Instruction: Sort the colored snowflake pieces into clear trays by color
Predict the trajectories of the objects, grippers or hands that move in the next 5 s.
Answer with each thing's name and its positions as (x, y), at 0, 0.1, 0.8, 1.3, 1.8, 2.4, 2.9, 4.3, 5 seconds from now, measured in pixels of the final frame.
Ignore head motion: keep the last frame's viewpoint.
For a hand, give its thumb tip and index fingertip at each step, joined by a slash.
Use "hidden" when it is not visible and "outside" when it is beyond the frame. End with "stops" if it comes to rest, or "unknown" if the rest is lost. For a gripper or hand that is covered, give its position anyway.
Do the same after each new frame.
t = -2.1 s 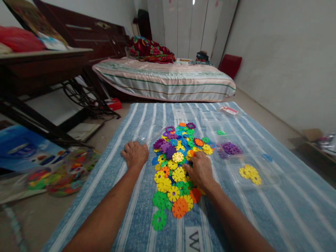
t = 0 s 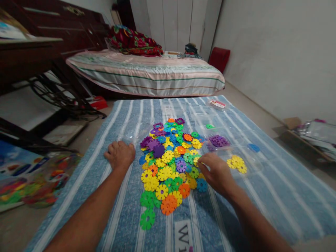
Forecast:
purple snowflake piece: (181, 165) (181, 165) (188, 171) (188, 168) (217, 141) hidden hidden hidden hidden
orange snowflake piece: (184, 190) (184, 190) (184, 190) (184, 190) (184, 190) (186, 191) (185, 191) hidden (196, 115)
right hand: (200, 162)/(198, 167) (195, 165)/(193, 169) (188, 175)/(187, 170) (190, 170)/(189, 172) (219, 137)/(218, 139) (185, 192)/(184, 186) (186, 192)/(183, 187) (194, 135)/(194, 140) (185, 149)/(186, 152)

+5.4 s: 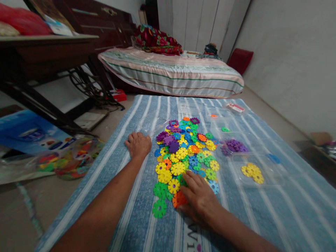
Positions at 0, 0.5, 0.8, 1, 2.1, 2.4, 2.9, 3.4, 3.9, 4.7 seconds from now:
orange snowflake piece: (179, 200) (177, 196) (177, 193) hidden hidden hidden hidden hidden hidden hidden
orange snowflake piece: hidden hidden hidden (180, 196) (180, 196) (180, 196) (180, 197) (183, 182) (220, 107) hidden
right hand: (178, 205)/(179, 191) (175, 197)/(176, 190) (176, 193)/(177, 191) unknown

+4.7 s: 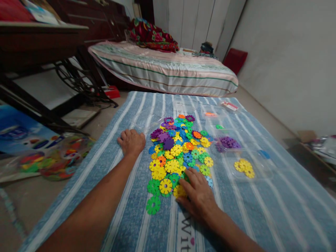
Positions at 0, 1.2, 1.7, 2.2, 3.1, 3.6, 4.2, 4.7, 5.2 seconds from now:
yellow snowflake piece: hidden hidden hidden hidden (184, 186) (184, 185) (214, 164) hidden hidden
right hand: (178, 197)/(178, 183) (216, 175)/(213, 174) (185, 190)/(185, 185) (186, 181)/(186, 176) (198, 166)/(194, 167) (181, 190)/(182, 180) (217, 166)/(216, 166) (202, 175)/(199, 173) (174, 188)/(173, 178)

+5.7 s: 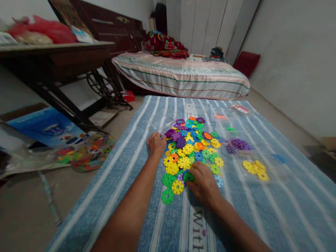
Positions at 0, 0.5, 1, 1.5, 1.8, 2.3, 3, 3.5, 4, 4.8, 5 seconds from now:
green snowflake piece: (188, 178) (194, 171) hidden hidden hidden hidden hidden hidden hidden hidden hidden
yellow snowflake piece: (177, 187) (177, 187) (177, 187) (178, 188) (177, 187) (192, 177) hidden hidden hidden hidden hidden
dark purple solid gear piece: (181, 143) (181, 143) (181, 143) (181, 143) (181, 143) (181, 143) (181, 143) (181, 143) (181, 143) (177, 143) (198, 142)
right hand: (190, 180)/(186, 174) (199, 169)/(198, 172) (217, 144)/(215, 146) (175, 192)/(176, 181) (175, 191)/(175, 183) (193, 181)/(191, 182) (191, 187)/(188, 185) (169, 189)/(169, 185) (193, 167)/(192, 165) (177, 150)/(177, 141) (196, 144)/(195, 135)

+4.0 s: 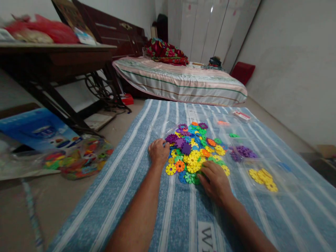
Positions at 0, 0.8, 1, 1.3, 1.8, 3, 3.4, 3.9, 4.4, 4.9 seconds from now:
dark purple solid gear piece: (186, 149) (182, 149) (204, 149) (248, 142) (244, 148) stops
right hand: (199, 175)/(198, 173) (182, 156)/(181, 147) (202, 151)/(201, 140) (241, 142)/(245, 134) (202, 181)/(203, 176) (241, 154)/(239, 153) (200, 186)/(203, 182) (201, 181)/(201, 175) (203, 182)/(198, 180) (209, 179)/(203, 179)

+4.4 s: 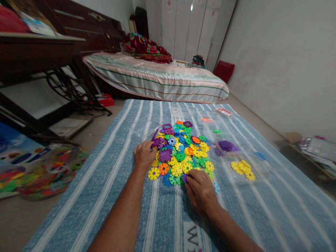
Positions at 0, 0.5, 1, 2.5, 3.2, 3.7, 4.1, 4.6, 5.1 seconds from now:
blue snowflake piece: (198, 180) (198, 180) (198, 180) (198, 180) (198, 180) (201, 183) (203, 184) (214, 182) (226, 172)
right hand: (188, 183)/(183, 181) (193, 180)/(188, 181) (190, 188)/(184, 188) (191, 178)/(190, 183) (197, 168)/(197, 169) (199, 186)/(198, 178) (202, 184)/(199, 183) (211, 175)/(211, 181) (224, 166)/(223, 172)

